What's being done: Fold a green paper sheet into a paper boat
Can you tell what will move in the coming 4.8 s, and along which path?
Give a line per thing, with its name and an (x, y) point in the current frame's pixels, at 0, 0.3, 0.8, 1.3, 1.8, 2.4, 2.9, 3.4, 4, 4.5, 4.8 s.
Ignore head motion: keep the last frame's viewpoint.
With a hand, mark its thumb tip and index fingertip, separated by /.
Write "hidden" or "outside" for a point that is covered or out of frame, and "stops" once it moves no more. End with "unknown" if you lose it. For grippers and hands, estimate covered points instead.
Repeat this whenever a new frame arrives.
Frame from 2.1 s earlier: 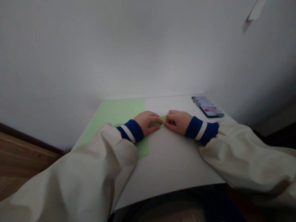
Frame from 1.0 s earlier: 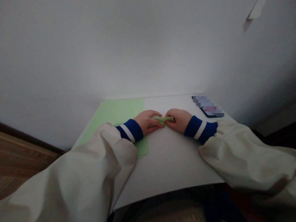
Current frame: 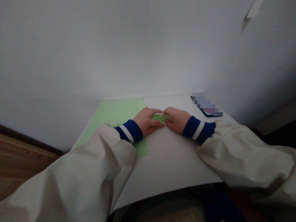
left hand: (159, 127)/(163, 126) (157, 127)/(164, 123) (158, 129)/(163, 121) (158, 129)/(164, 125) (157, 127)/(161, 125) (158, 126)/(162, 124) (158, 129)/(161, 118) (151, 117)/(153, 113) (153, 121)/(159, 114) (152, 125)/(160, 112) (158, 119)/(159, 108)
right hand: (166, 121)/(163, 117) (167, 120)/(166, 118) (167, 120)/(167, 119) (170, 123)/(168, 121) (172, 124)/(168, 123) (174, 123)/(170, 124) (172, 124)/(165, 123) (169, 121)/(172, 123) (166, 124)/(164, 117) (164, 125)/(164, 121) (165, 118)/(168, 119)

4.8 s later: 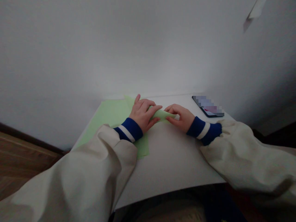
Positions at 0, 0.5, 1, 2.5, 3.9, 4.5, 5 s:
folded green paper: (160, 114) (159, 110) (161, 120) (160, 122) stops
left hand: (160, 119)/(161, 108) (156, 112)/(154, 115) (159, 129)/(165, 120) (165, 140)/(162, 115) unknown
right hand: (167, 118)/(170, 118) (173, 120)/(171, 121) (167, 130)/(166, 131) (163, 132)/(166, 131) (165, 132)/(168, 126) (163, 139)/(168, 127) (169, 121)/(172, 120)

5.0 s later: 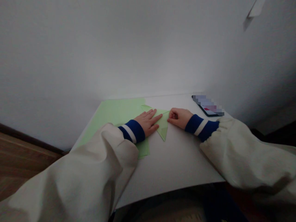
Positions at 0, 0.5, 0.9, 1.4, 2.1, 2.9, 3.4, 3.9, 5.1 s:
folded green paper: (161, 122) (158, 117) (157, 117) (156, 116) (156, 109) (154, 108) (150, 108) (155, 111) (157, 112)
left hand: (159, 126)/(161, 115) (152, 116)/(155, 108) (154, 117)/(140, 99) (144, 106)/(131, 92) (147, 103)/(144, 97) (157, 115)/(151, 100) (153, 112)/(146, 93) (152, 111)/(148, 93) (152, 116)/(156, 96)
right hand: (168, 120)/(171, 119) (162, 127)/(164, 123) (161, 136)/(163, 124) (164, 129)/(161, 121) (164, 119)/(162, 108) (162, 120)/(159, 108) (162, 118)/(159, 105) (164, 115)/(161, 106) (167, 109)/(165, 106)

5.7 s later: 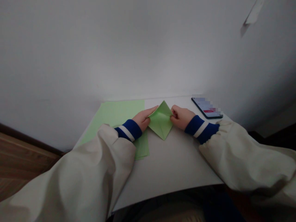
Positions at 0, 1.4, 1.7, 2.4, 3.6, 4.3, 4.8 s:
left hand: (149, 120)/(161, 107) (149, 126)/(157, 114) (149, 127)/(157, 115) (154, 124)/(156, 115) (156, 125)/(153, 112) (156, 131)/(151, 112) (155, 122)/(152, 113)
right hand: (172, 117)/(172, 116) (174, 122)/(168, 125) unknown

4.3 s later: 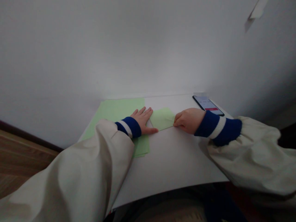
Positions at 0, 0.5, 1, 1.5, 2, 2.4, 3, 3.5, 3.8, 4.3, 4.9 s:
folded green paper: (162, 118) (162, 119) (168, 119) (169, 118) (166, 116) (166, 115) (165, 116) (165, 114) (165, 119) stops
left hand: (157, 131)/(152, 110) (156, 122)/(153, 112) (157, 125)/(157, 126) (159, 126)/(163, 118) (155, 120)/(158, 114) (158, 120)/(160, 118) (156, 121)/(154, 117) (159, 123)/(160, 118) (161, 127)/(159, 121) (157, 121)/(158, 114) (154, 125)/(160, 120)
right hand: (179, 125)/(176, 128) (170, 126)/(165, 122) (173, 124)/(173, 115) (172, 122)/(164, 120) (170, 131)/(162, 127) (164, 131)/(159, 121) (170, 133)/(166, 134) (170, 123)/(163, 120) (172, 122)/(167, 113) (168, 129)/(167, 119) (173, 128)/(166, 121)

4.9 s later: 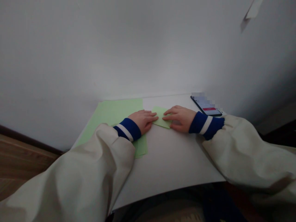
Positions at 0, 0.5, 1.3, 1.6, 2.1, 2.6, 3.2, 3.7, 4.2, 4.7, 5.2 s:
folded green paper: (161, 118) (161, 119) (162, 121) (162, 121) (161, 123) (163, 124) (163, 124) (163, 126) (163, 126) (162, 127) (164, 124)
left hand: (152, 123)/(158, 119) (158, 127)/(158, 122) (154, 122)/(155, 123) (152, 121)/(153, 122) (154, 122)/(152, 122) (157, 120)/(156, 122) (158, 122)/(158, 122) (157, 123)/(152, 126) (156, 123)/(150, 126) (155, 123)/(149, 126) (155, 121)/(149, 123)
right hand: (170, 126)/(163, 120) (168, 127)/(163, 123) (171, 122)/(170, 122) (176, 119)/(178, 121) (178, 121)/(178, 122) (171, 120)/(170, 119) (164, 122)/(163, 121) (172, 122)/(175, 123) (179, 123)/(179, 124) (181, 124)/(181, 125) (167, 120)/(170, 121)

